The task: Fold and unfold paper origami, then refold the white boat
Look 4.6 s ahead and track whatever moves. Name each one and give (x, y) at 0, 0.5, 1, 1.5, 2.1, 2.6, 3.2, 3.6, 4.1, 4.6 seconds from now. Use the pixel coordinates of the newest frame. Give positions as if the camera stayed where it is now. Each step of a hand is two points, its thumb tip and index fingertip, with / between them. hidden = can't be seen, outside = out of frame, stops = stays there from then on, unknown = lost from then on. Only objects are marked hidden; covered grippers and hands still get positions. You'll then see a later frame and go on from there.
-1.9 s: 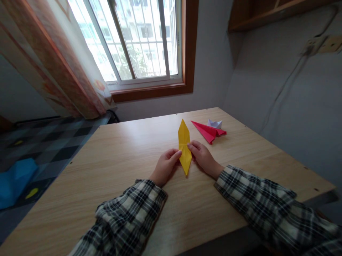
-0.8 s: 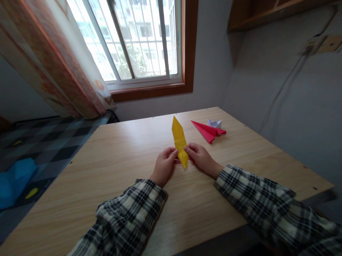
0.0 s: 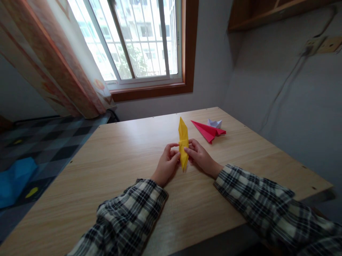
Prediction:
yellow origami paper crane: (183, 144) (184, 145) (179, 151) (180, 149) (181, 146) (182, 147) (182, 148) (183, 149) (182, 156) (183, 160)
left hand: (183, 153)/(180, 147) (184, 154)/(183, 147) (172, 145)/(182, 149) (181, 150)/(185, 152) (181, 150)/(185, 152) (182, 152)/(186, 152) (181, 151)/(187, 153) (184, 153)/(186, 154) (180, 150)/(184, 151) unknown
right hand: (184, 149)/(184, 147) (182, 152)/(184, 147) (184, 149)/(181, 146) (183, 153)/(180, 146) (183, 152)/(184, 137) (183, 151)/(181, 142) (184, 150)/(180, 149) stops

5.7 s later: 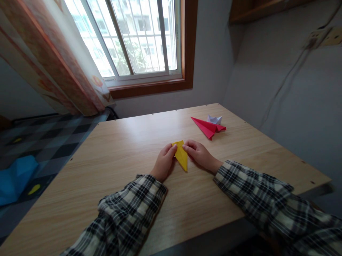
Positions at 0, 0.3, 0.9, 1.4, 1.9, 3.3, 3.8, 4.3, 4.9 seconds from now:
yellow origami paper crane: (181, 154) (182, 156) (185, 163) (184, 160) (179, 151) (180, 150) stops
left hand: (179, 145)/(180, 149) (178, 145)/(180, 151) (184, 149)/(183, 157) (184, 149)/(183, 153) (178, 146)/(175, 141) (182, 148)/(180, 147) (181, 147)/(181, 147) (180, 147)/(180, 147) (180, 147)/(177, 144)
right hand: (183, 146)/(186, 152) (182, 149)/(187, 154) (182, 148)/(189, 155) (184, 145)/(190, 153) (185, 143)/(185, 147) (184, 147)/(184, 141) (183, 146)/(183, 141) (183, 146)/(185, 142) (184, 146)/(189, 142)

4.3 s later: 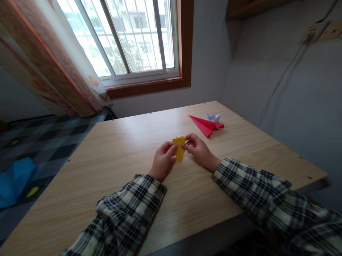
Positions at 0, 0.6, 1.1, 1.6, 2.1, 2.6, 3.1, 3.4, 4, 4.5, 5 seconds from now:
yellow origami paper crane: (179, 148) (180, 150) (180, 152) (181, 156) (183, 156) (178, 152) (177, 152) (177, 153) (176, 156) (180, 153) (182, 150)
right hand: (181, 145)/(183, 141) (182, 144)/(186, 141) (180, 147)/(185, 143) (180, 148)/(179, 145) (181, 146)/(181, 144) (183, 144)/(181, 143) (181, 147)/(179, 143) (181, 149)/(179, 143) (180, 150)/(178, 146) (180, 147)/(180, 146) (182, 144)/(184, 145)

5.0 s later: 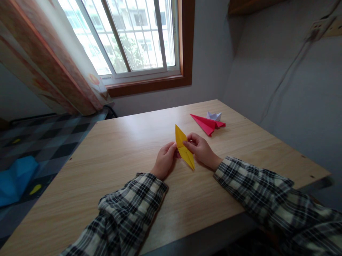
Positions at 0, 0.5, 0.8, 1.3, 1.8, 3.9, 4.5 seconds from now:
yellow origami paper crane: (183, 148) (183, 148) (182, 149) (184, 147) (178, 138) (180, 145) (180, 144)
left hand: (177, 143)/(183, 148) (182, 144)/(184, 149) (179, 144)/(176, 136) (181, 151)/(183, 141) (180, 144)/(180, 147) (177, 141)/(181, 147) (180, 144)/(181, 147)

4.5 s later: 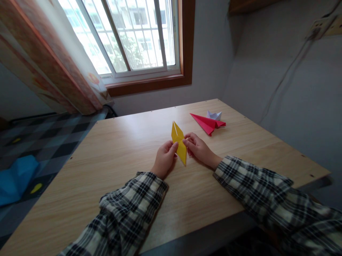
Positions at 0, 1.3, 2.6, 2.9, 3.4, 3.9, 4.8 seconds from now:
yellow origami paper crane: (180, 144) (184, 143) (190, 148) (188, 156) (188, 163) stops
left hand: (180, 144)/(181, 147) (183, 146)/(179, 144) (188, 151)/(188, 155) (174, 140)/(178, 143) (178, 148)/(180, 144) (178, 150)/(176, 144) (180, 144)/(179, 145)
right hand: (183, 141)/(183, 141) (183, 141)/(183, 142) (186, 138)/(189, 143) (180, 147)/(182, 152) (178, 156)/(180, 160) (178, 157)/(182, 161) (178, 154)/(180, 158)

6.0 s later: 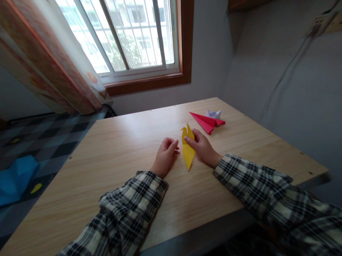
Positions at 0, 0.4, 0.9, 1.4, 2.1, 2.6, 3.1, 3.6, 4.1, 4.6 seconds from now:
yellow origami paper crane: (188, 147) (185, 139) (185, 139) (187, 139) (187, 134) (193, 120) (192, 121) stops
left hand: (179, 141)/(176, 145) (183, 145)/(183, 150) (183, 144)/(182, 150) (183, 145)/(182, 152) (180, 142)/(178, 145) (166, 140)/(165, 135) (168, 139)/(167, 135) (169, 140)/(167, 136) (171, 140)/(168, 134) (176, 151)/(173, 141)
right hand: (185, 138)/(187, 139) (196, 129)/(188, 136) (189, 133)/(188, 135) (193, 130)/(193, 129) (197, 129)/(199, 121) (204, 123)/(206, 123) (202, 127)/(202, 124) (199, 128)/(197, 123) (201, 123)/(198, 118) (182, 153)/(179, 141)

